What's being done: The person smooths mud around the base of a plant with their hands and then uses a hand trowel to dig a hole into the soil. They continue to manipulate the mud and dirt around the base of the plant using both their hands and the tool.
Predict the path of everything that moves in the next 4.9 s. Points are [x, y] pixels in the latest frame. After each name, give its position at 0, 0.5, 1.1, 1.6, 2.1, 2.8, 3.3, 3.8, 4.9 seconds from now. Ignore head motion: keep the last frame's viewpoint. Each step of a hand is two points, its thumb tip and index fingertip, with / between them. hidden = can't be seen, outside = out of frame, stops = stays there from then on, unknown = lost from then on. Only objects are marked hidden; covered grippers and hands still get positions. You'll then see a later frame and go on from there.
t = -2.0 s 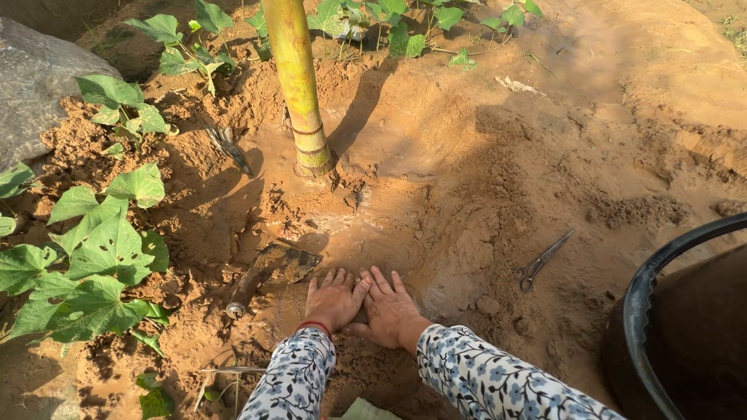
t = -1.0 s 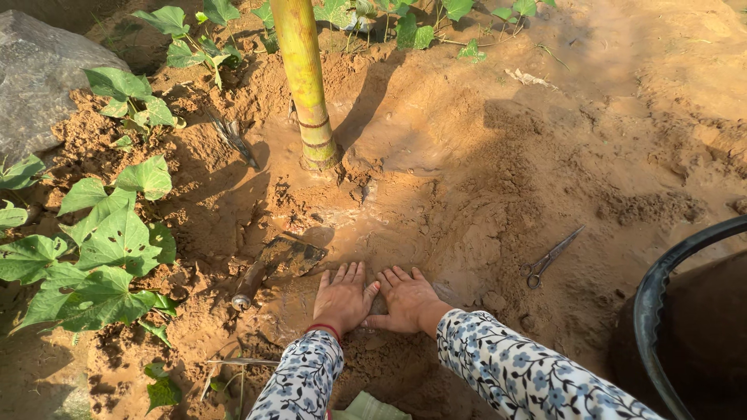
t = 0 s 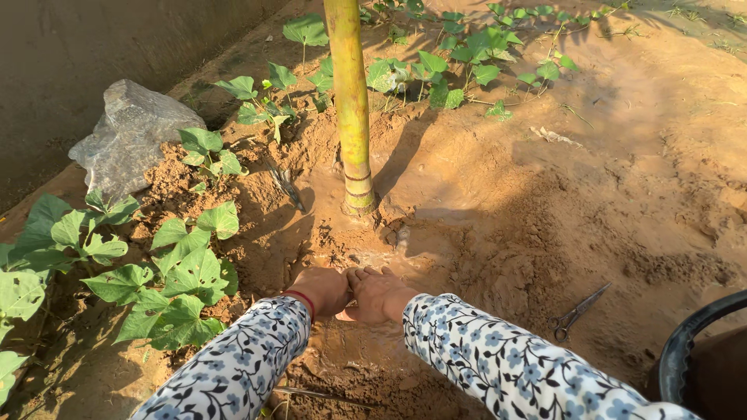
wooden-handled hand trowel: [348, 280] [312, 282] [297, 262] [288, 257] [285, 251] [291, 245] [284, 244] [294, 248] [291, 271]
left hand: [353, 294]/[338, 292] [308, 305]/[301, 305] [306, 283]/[302, 289] [307, 272]/[305, 279] [295, 257]/[286, 264] [304, 248]/[291, 248] [294, 252]/[276, 246] [290, 264]/[289, 249] [269, 289]/[279, 267]
right hand: [345, 314]/[348, 269] [302, 327]/[309, 284] [316, 296]/[311, 269] [307, 278]/[300, 271] [308, 272]/[303, 267] [320, 267]/[323, 271] [329, 262]/[327, 250] [346, 242]/[362, 226] [347, 253]/[366, 273]

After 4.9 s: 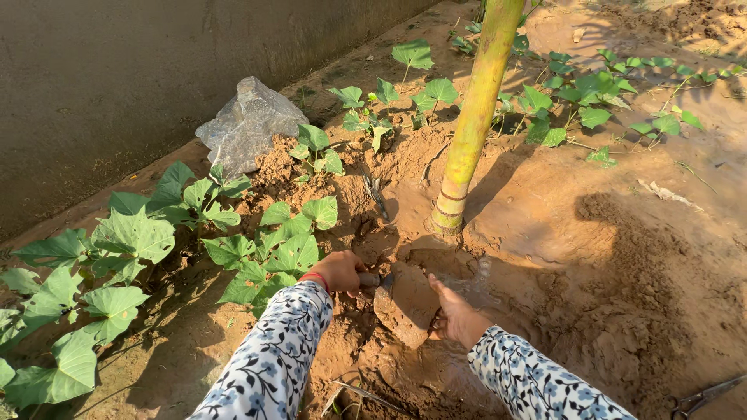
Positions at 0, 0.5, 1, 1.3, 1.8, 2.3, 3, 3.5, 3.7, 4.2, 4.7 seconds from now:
wooden-handled hand trowel: [378, 281] [382, 266] [369, 250] [350, 254] [335, 251] [327, 273] [327, 273] [324, 272] stops
left hand: [355, 295]/[364, 275] [357, 259]/[355, 234] [397, 254]/[383, 276] [378, 239]/[370, 266] [365, 248]/[343, 250] [358, 269]/[336, 269] [358, 268]/[336, 270] [355, 265]/[335, 268] [353, 264]/[333, 267] stops
right hand: [432, 276]/[443, 300] [425, 281]/[442, 294] [416, 281]/[425, 288] [406, 287]/[438, 283] [372, 295]/[379, 294] [369, 285]/[366, 290] [358, 294]/[359, 296] [355, 297]/[360, 301] [354, 296]/[360, 302] [354, 284]/[354, 290] [348, 287]/[368, 296]

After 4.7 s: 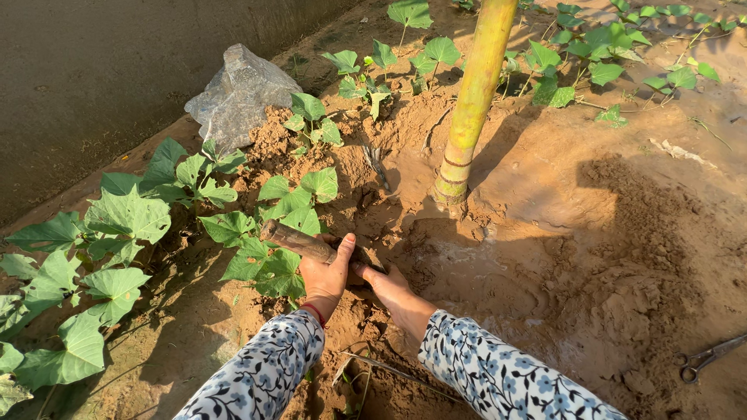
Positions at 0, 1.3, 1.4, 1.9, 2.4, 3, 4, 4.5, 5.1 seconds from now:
wooden-handled hand trowel: [323, 251] [328, 233] [327, 233] [321, 235] [320, 237] [321, 236] [315, 241] [315, 241] [321, 250]
left hand: [353, 239]/[335, 243] [343, 216]/[324, 228] [340, 213]/[319, 226] [320, 212]/[305, 231] [314, 214]/[310, 238] [324, 214]/[312, 232] [321, 254]/[302, 250] [320, 252]/[314, 256] [326, 264]/[319, 268]
right hand: [354, 264]/[374, 272] [359, 284]/[378, 273] [359, 286]/[375, 270] [351, 304]/[366, 282] [344, 318]/[362, 285] [339, 323]/[364, 288] [331, 342]/[350, 294] [351, 353]/[369, 299] [347, 366]/[368, 305]

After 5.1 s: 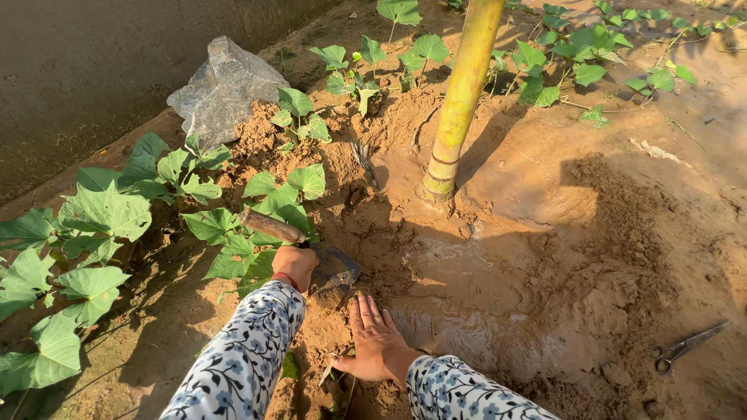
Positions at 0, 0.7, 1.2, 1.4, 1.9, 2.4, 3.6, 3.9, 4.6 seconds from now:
wooden-handled hand trowel: [308, 246] [352, 218] [389, 236] [387, 238] [374, 248] [357, 283] [357, 246] [355, 243] [344, 237]
left hand: [313, 260]/[306, 264] [356, 214]/[352, 212] [372, 236]/[372, 227] [374, 239]/[373, 231] [371, 252]/[367, 243] [358, 275]/[367, 269] [360, 245]/[360, 239] [350, 248]/[348, 241] [339, 252]/[333, 253]
right hand: [334, 362]/[354, 301] [362, 297]/[386, 275] [350, 286]/[375, 271] [350, 288]/[372, 275] [349, 299]/[374, 283] [381, 305]/[395, 299] [341, 315]/[369, 280] [347, 324]/[366, 282] [350, 332]/[369, 290]

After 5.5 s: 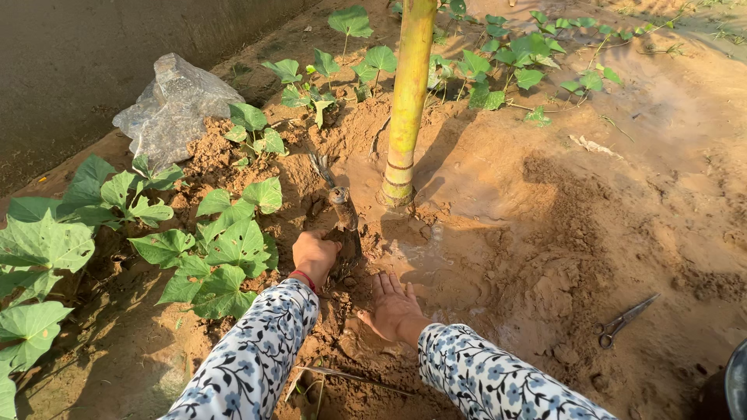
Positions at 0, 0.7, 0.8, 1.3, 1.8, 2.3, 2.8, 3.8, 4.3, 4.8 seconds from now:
wooden-handled hand trowel: [347, 228] [425, 235] [437, 236] [479, 223] [488, 205] [501, 229] [526, 248] [485, 272] [489, 263] [486, 265]
left hand: [339, 245]/[328, 233] [426, 241]/[417, 234] [439, 242]/[435, 237] [482, 230]/[474, 219] [506, 235]/[500, 225] [491, 204]/[497, 222] [528, 265]/[526, 267] [478, 263]/[480, 273] [491, 257]/[490, 265] [494, 255]/[494, 260]
right hand: [362, 313]/[376, 275] [444, 269]/[457, 228] [462, 265]/[470, 221] [487, 234]/[496, 210] [490, 219]/[495, 209] [506, 246]/[502, 230] [520, 257]/[501, 247] [523, 260]/[520, 247] [506, 246]/[509, 236] [484, 243]/[488, 235]

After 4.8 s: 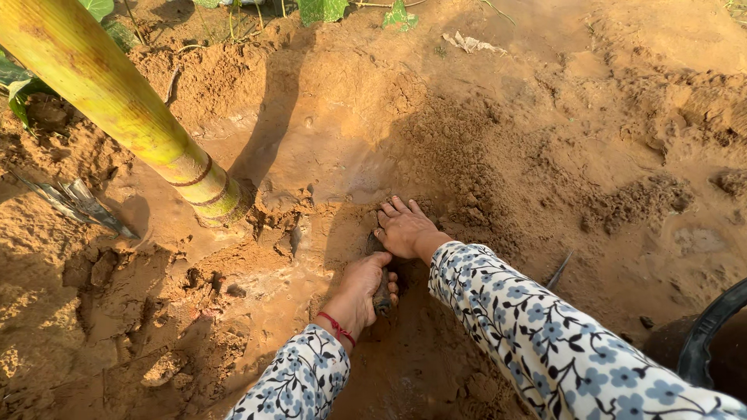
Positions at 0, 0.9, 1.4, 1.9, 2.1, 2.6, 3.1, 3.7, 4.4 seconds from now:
wooden-handled hand trowel: [381, 271] [417, 217] [491, 242] [490, 250] [476, 252] [459, 267] [436, 258] [422, 260] [368, 267]
left hand: [388, 254]/[390, 258] [434, 266]/[401, 222] [489, 306]/[471, 235] [489, 316]/[473, 245] [480, 315]/[455, 248] [463, 340]/[434, 271] [454, 327]/[411, 270] [443, 320]/[395, 274] [364, 275]/[368, 280]
right hand: [376, 232]/[381, 213] [439, 195]/[450, 178] [514, 185]/[538, 168] [493, 210]/[521, 170] [479, 231]/[495, 196] [460, 259]/[469, 216] [453, 241]/[465, 200] [453, 238]/[457, 200] [426, 243]/[432, 201]

